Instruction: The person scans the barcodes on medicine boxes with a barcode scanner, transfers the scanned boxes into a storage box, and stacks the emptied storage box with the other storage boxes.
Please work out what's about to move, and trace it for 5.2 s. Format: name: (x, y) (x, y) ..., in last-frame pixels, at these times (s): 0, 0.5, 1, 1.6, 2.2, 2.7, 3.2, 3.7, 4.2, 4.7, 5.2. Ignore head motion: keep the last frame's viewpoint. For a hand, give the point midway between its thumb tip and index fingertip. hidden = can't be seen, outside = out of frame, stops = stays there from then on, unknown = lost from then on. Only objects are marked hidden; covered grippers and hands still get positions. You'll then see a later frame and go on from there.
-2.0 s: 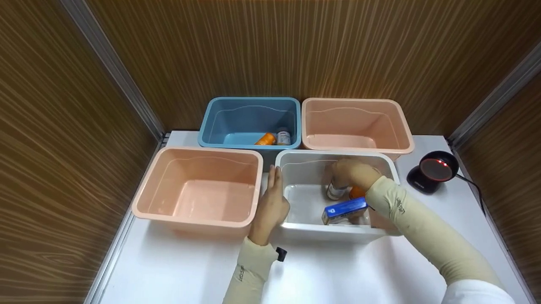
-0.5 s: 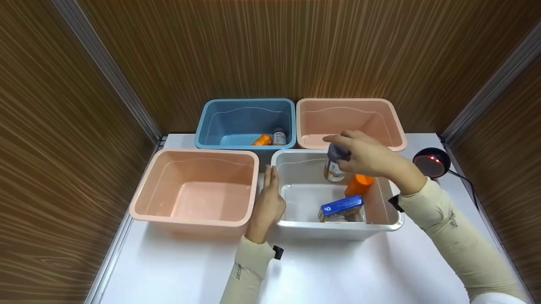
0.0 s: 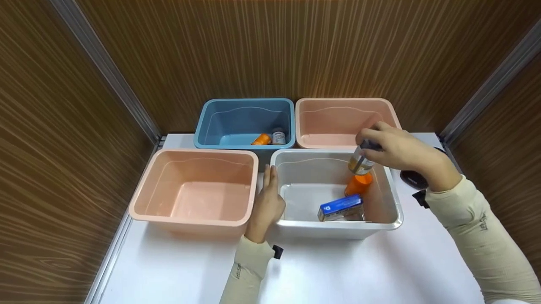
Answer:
clear medicine bottle with dark cap and white label: (363, 160) (377, 164) (391, 161) (409, 155) (417, 169) (417, 174) (419, 174) (419, 174) (414, 173) (415, 173) (410, 169)
right hand: (365, 149) (376, 147) (389, 144) (414, 143) (422, 161) (423, 164) (423, 164) (423, 160) (423, 165) (427, 168) (421, 160)

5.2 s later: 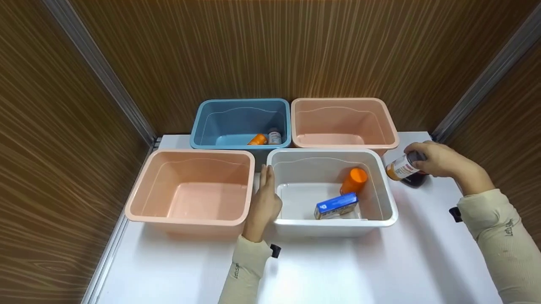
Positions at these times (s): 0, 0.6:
clear medicine bottle with dark cap and white label: (404, 166) (410, 157)
right hand: (414, 158) (413, 141)

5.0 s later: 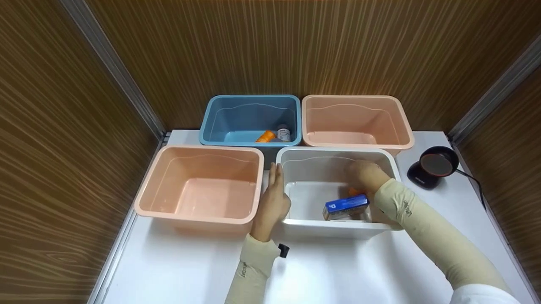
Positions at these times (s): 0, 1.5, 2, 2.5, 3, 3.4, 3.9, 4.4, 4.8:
orange medicine bottle: (356, 191) (380, 158) (407, 156) (427, 158) (427, 166) (431, 174) (426, 167) (429, 169) (434, 161)
right hand: (355, 180) (383, 145) (410, 144) (431, 147) (433, 154) (433, 167) (436, 159) (442, 163) (439, 152)

